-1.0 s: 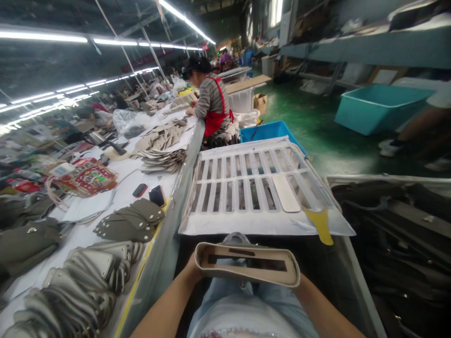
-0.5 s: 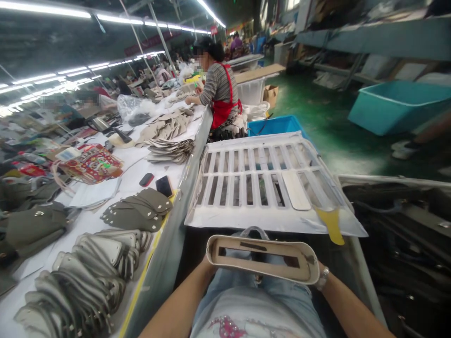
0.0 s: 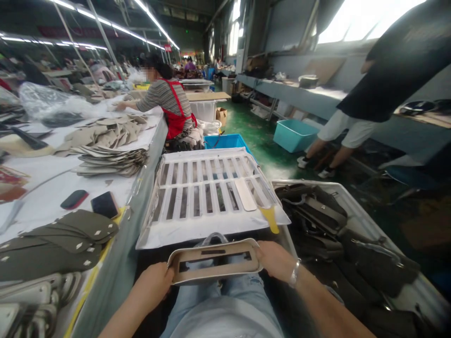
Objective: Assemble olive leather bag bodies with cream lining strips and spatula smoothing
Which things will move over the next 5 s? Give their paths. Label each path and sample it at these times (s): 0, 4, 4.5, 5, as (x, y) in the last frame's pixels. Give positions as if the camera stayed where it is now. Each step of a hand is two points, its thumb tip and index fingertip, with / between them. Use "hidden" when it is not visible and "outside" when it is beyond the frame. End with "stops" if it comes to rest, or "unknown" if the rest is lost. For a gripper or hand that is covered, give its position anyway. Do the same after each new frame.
cream lining strip with olive divider panel: (245, 194) (258, 191) (250, 172) (243, 214)
right hand: (255, 249)/(258, 258) (260, 189)/(256, 194) (263, 173)/(259, 175) unknown

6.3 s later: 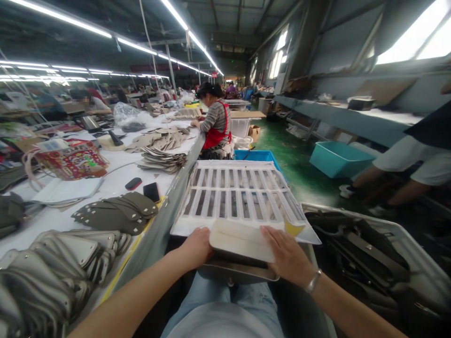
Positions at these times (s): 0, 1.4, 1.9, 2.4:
olive leather bag body: (236, 275) (223, 268) (218, 264) (231, 264)
cream lining strip with olive divider panel: (241, 243) (224, 259) (218, 252) (234, 256)
right hand: (267, 254)/(260, 229) (250, 283)/(237, 255) (240, 270)/(229, 247) (260, 243)/(259, 226)

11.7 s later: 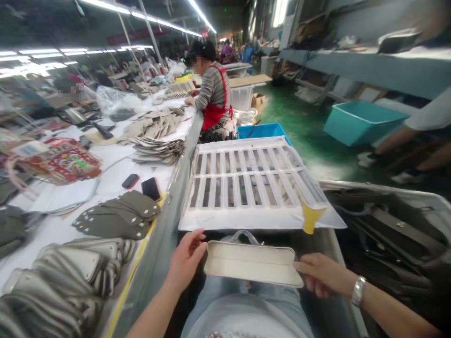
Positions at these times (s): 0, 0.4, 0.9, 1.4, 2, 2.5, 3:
olive leather bag body: (252, 268) (248, 265) (258, 270) (260, 274) (251, 260) (248, 265) (254, 252)
cream lining strip with olive divider panel: (252, 263) (248, 261) (258, 268) (261, 273) (251, 269) (249, 266) (255, 266)
left hand: (211, 251)/(210, 236) (212, 255)/(217, 240) (265, 252)/(270, 260) (264, 262)/(271, 256) (231, 255)/(245, 248) (204, 256)/(218, 243) (236, 276)/(239, 260)
right hand: (286, 264)/(303, 276) (288, 261)/(297, 266) (283, 251)/(286, 256) (282, 252)/(287, 257) (255, 249)/(247, 250) (212, 245)/(217, 252) (278, 260)/(269, 248)

